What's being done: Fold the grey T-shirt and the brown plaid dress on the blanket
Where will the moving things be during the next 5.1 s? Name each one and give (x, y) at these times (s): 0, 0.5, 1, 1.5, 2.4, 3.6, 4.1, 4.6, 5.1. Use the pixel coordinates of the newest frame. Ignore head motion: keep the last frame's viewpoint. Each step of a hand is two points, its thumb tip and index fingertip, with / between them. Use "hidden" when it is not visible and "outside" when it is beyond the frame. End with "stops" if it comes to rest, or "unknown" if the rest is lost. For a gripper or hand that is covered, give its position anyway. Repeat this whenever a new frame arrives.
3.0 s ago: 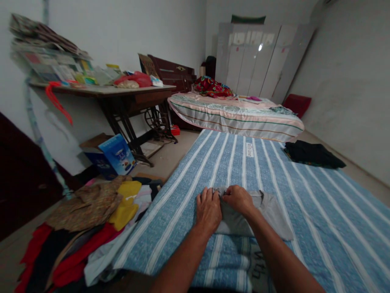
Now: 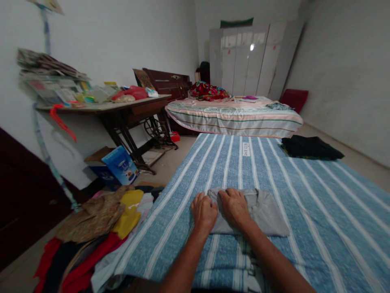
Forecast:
left hand: (212, 204)/(212, 204) (211, 207)/(211, 209) (210, 207)/(210, 207) (212, 210)/(212, 214) (210, 216)/(211, 229) (207, 224)/(208, 224) (208, 220)/(209, 212) (220, 204)/(220, 197) (223, 202)/(221, 192)
right hand: (224, 199)/(220, 195) (223, 199)/(220, 196) (216, 204)/(209, 199) (217, 205)/(210, 199) (215, 202)/(211, 201) (215, 203)/(212, 202) (214, 202)/(213, 201) (245, 188)/(238, 183) (267, 203)/(260, 196)

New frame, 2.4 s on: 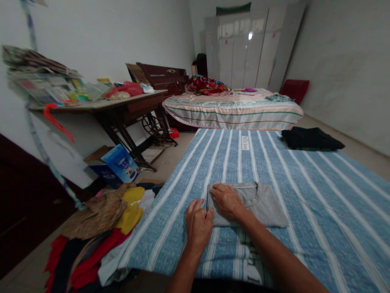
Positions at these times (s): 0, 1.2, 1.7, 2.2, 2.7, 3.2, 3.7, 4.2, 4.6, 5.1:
left hand: (209, 210)/(210, 222) (207, 218)/(207, 218) (207, 214)/(209, 206) (219, 198)/(219, 192) (222, 196)/(220, 186) stops
right hand: (214, 196)/(210, 195) (214, 197)/(211, 196) (213, 196)/(212, 196) (243, 182)/(236, 177) (266, 195)/(258, 189) (263, 199)/(258, 188) stops

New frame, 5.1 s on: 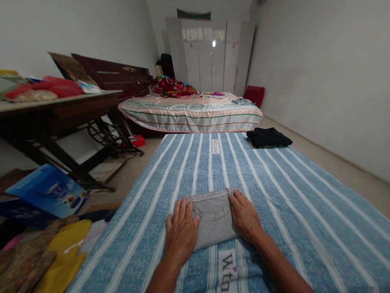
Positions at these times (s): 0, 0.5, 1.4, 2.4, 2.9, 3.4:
right hand: (235, 208)/(229, 196) (235, 209)/(229, 196) (236, 210)/(230, 196) (236, 209)/(230, 196) (258, 197)/(253, 192) (257, 197)/(255, 195)

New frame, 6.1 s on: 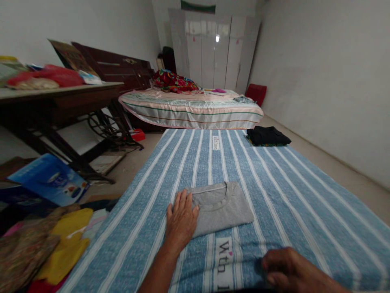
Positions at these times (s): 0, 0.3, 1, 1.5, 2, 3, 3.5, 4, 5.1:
grey T-shirt: (216, 208) (216, 208) (216, 208) (216, 208) (216, 208) (212, 212) (213, 213) (212, 214) (230, 173)
left hand: (194, 208)/(190, 195) (194, 208)/(190, 195) (195, 207)/(191, 195) (194, 208)/(191, 195) (193, 208)/(191, 195) (176, 210)/(174, 212) (180, 210)/(177, 213) (182, 213)/(177, 217) unknown

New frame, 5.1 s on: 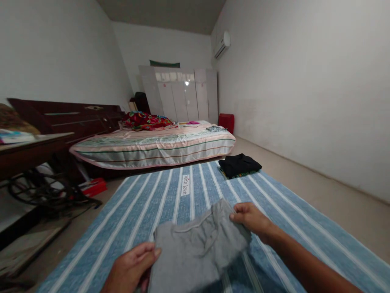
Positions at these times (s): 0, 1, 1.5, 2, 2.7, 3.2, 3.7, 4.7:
grey T-shirt: (198, 250) (238, 159) (243, 163) stops
right hand: (231, 219)/(233, 222) (253, 156)/(255, 156) (244, 173)/(243, 171) (213, 280)/(208, 275) outside outside outside outside

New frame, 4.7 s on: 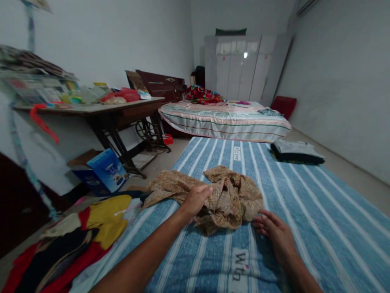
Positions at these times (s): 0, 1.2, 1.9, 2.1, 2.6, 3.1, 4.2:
brown plaid dress: hidden (218, 200) (214, 203) (214, 202) (214, 202) (215, 203) (227, 203)
right hand: (260, 216)/(259, 213) (272, 200)/(255, 195) (246, 223)/(240, 211) (251, 222)/(243, 210) (244, 215)/(240, 213) (250, 215)/(253, 219) (306, 225)/(300, 216)

